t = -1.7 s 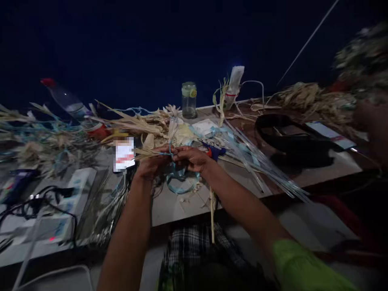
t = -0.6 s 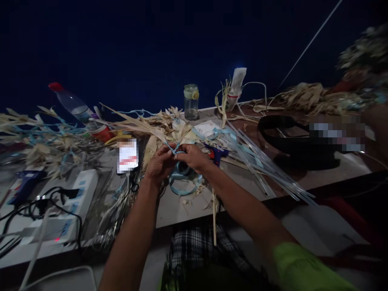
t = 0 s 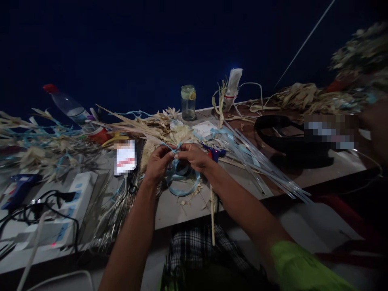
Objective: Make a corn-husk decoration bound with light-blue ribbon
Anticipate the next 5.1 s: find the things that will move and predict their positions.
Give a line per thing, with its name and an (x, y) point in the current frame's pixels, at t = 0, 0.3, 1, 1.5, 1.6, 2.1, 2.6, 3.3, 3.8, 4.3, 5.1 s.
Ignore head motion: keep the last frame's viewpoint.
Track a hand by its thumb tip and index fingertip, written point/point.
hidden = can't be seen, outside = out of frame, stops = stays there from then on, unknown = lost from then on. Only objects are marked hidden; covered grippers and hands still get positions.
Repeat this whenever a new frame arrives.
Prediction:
ribbon-wrapped corn-husk sprig: (173, 148) (173, 149) (169, 154) (166, 149) (167, 147) (166, 146) (163, 147) (166, 149) (169, 150) (169, 150) (163, 145)
right hand: (176, 157)/(178, 155) (175, 159)/(174, 157) (174, 164)/(173, 159) (172, 160)/(174, 157) (172, 158)/(176, 155) (173, 154)/(175, 155) (180, 149)/(179, 147) (184, 144)/(178, 141) (181, 142)/(176, 140) (175, 151)/(174, 153) (174, 148)/(177, 155)

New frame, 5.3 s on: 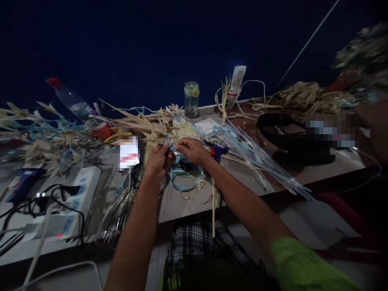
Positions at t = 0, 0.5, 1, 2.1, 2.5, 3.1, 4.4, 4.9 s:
left hand: (170, 141)/(168, 150) (171, 141)/(168, 149) (170, 141)/(169, 147) (173, 145)/(172, 142) (174, 150)/(172, 145) (171, 142)/(168, 145) (174, 145)/(172, 144) (174, 146)/(175, 143)

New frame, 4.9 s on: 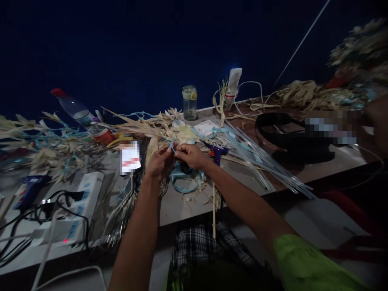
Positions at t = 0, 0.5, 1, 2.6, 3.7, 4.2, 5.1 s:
right hand: (175, 154)/(177, 157) (176, 153)/(178, 157) (175, 153)/(176, 156) (174, 155)/(178, 157) (176, 155)/(177, 155) (179, 154)/(177, 154) (178, 154)/(182, 150)

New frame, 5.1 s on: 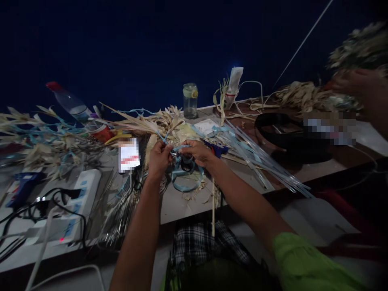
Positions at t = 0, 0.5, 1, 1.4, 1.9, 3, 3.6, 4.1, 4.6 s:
ribbon-wrapped corn-husk sprig: (165, 140) (163, 138) (162, 137) (163, 137) (155, 134) (154, 134) (156, 135) (157, 135) (162, 138)
small corn-husk flower: hidden hidden hidden hidden hidden (171, 110) (171, 106) (193, 84) (169, 125)
left hand: (172, 145)/(169, 149) (171, 144)/(166, 147) (170, 144)/(165, 148) (172, 144)/(166, 148) (162, 142)/(156, 143) (160, 140)/(156, 142) (164, 142)/(160, 145) (164, 142)/(161, 145) (169, 144)/(165, 147)
right hand: (179, 152)/(182, 148) (189, 144)/(191, 141) (185, 140)/(191, 144) (205, 132)/(203, 129) (208, 119)/(207, 119) unknown

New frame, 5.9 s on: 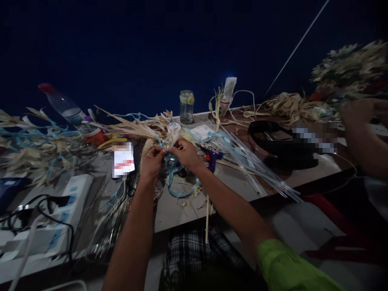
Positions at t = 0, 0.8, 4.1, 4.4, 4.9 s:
small corn-husk flower: (169, 141) (169, 143) hidden (176, 146) (176, 151)
blue hot glue gun: (213, 157) (213, 157) (200, 153) (195, 156) (193, 156)
right hand: (170, 147)/(175, 150) (171, 155)/(170, 150) (193, 163)/(191, 161) (190, 167)/(189, 166) (187, 167)/(188, 167)

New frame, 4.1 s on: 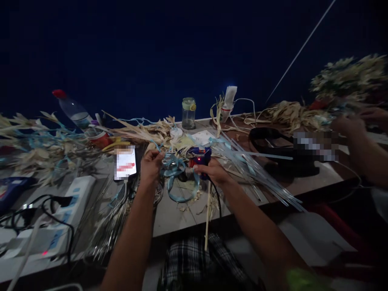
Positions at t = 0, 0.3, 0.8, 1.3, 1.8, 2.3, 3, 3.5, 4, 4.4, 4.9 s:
ribbon-wrapped corn-husk sprig: hidden (162, 150) (161, 149) (161, 149) (161, 150) (160, 150) (162, 150) (164, 152) (169, 153) (167, 154) (166, 154)
blue hot glue gun: (201, 158) (195, 160) (194, 161) (194, 161) (194, 161) (202, 159) (214, 164) stops
right hand: (194, 167)/(191, 165) (191, 171)/(189, 170) (188, 171)/(189, 171) (189, 171)/(190, 172) (188, 171)/(189, 171) (196, 165)/(196, 166) (208, 157)/(208, 167) (168, 159)/(171, 159) (173, 158)/(176, 158) (173, 160)/(173, 160) (173, 160)/(172, 159)

